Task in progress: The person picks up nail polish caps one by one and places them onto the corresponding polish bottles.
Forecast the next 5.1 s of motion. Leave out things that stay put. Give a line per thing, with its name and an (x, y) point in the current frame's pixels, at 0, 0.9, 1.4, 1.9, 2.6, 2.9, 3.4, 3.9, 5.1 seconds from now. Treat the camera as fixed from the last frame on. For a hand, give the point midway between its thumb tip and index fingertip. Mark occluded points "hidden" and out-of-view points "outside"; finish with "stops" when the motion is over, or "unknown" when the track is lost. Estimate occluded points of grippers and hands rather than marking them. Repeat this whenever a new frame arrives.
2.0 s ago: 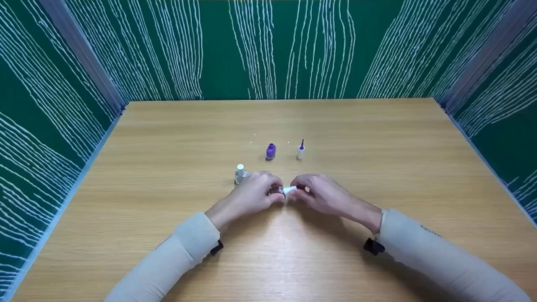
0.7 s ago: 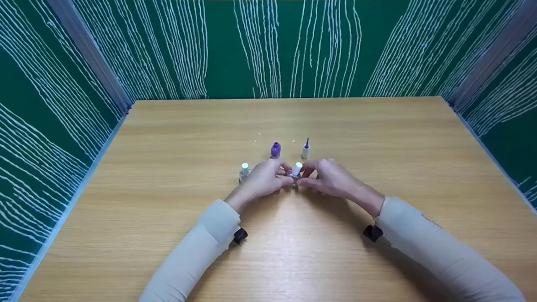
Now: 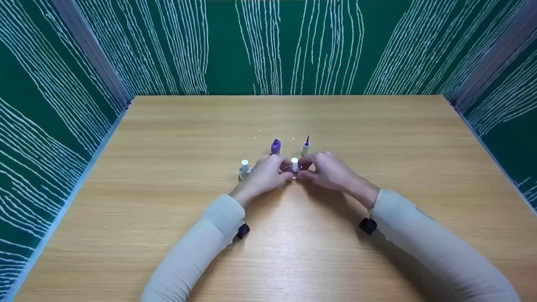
left hand: (304, 169) (311, 172) (310, 174) (309, 175) (301, 164) (286, 144) (283, 141) (288, 145) (291, 148)
right hand: (307, 170) (314, 171) (314, 171) (313, 171) (315, 167) (324, 165) (333, 167) (336, 170) (336, 172)

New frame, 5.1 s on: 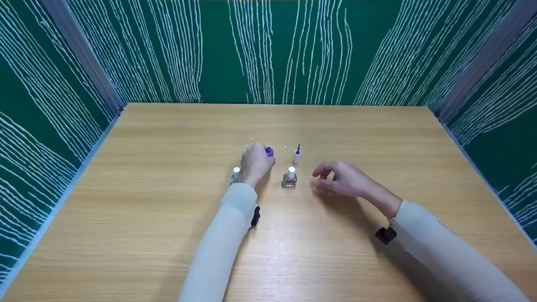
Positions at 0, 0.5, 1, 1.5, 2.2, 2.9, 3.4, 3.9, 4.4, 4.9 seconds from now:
purple nail polish bottle: (269, 153) (270, 153) (273, 160) (273, 166) (269, 178) (266, 183) (276, 193) (282, 203) (284, 207) (286, 207)
left hand: (282, 156) (282, 156) (286, 163) (286, 170) (284, 179) (283, 185) (293, 197) (297, 207) (299, 211) (302, 213)
right hand: (325, 180) (324, 181) (323, 181) (322, 181) (320, 182) (320, 178) (321, 152) (312, 155) (307, 154) (308, 155)

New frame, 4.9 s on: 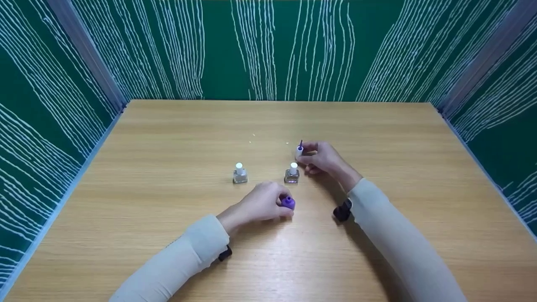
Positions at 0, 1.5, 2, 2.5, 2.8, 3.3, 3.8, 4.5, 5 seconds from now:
purple nail polish bottle: (288, 203) (290, 204) (291, 203) (290, 197) (292, 194) (295, 191) (295, 189) (293, 188) (292, 186)
white cap with purple brush: (299, 152) (299, 152) (302, 151) (308, 155) (316, 165) (323, 176) (322, 182) (322, 183) (326, 174)
left hand: (303, 209) (306, 208) (306, 207) (305, 200) (307, 197) (309, 195) (310, 194) stops
right hand: (310, 151) (308, 154) (312, 151) (316, 158) (324, 170) (330, 180) (330, 185) (330, 186) (333, 178)

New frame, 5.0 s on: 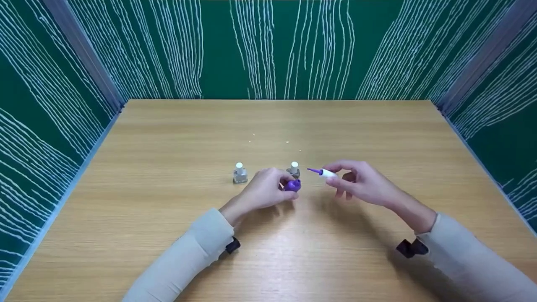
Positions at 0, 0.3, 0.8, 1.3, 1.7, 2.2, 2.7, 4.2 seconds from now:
white cap with purple brush: (327, 174) (327, 180) (328, 180) (325, 176) (324, 177) (322, 178) (319, 179) (310, 185)
right hand: (334, 177) (335, 182) (339, 182) (337, 178) (336, 179) (334, 180) (330, 181) (321, 186)

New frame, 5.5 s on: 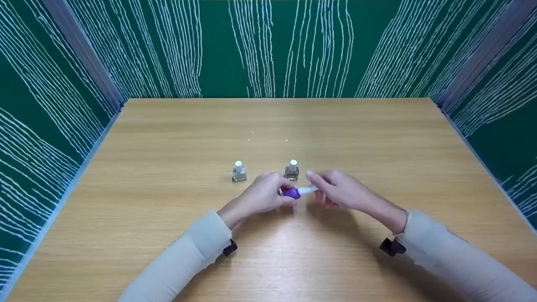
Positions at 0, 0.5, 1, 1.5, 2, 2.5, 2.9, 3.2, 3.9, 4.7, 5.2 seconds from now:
right hand: (320, 185) (321, 188) (326, 190) (320, 187) (321, 190) (324, 193) (319, 189) (320, 190) (319, 197) (320, 191) (321, 188)

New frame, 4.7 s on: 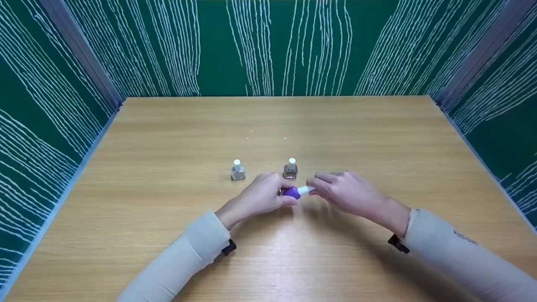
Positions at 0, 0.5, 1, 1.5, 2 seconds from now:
purple nail polish bottle: (291, 194) (292, 191) (306, 184) (324, 178) (327, 170)
white cap with purple brush: (305, 190) (307, 187) (318, 174) (332, 167) (330, 159)
left hand: (307, 199) (309, 197) (320, 187) (336, 178) (336, 167)
right hand: (319, 189) (320, 187) (327, 171) (341, 181) (341, 169)

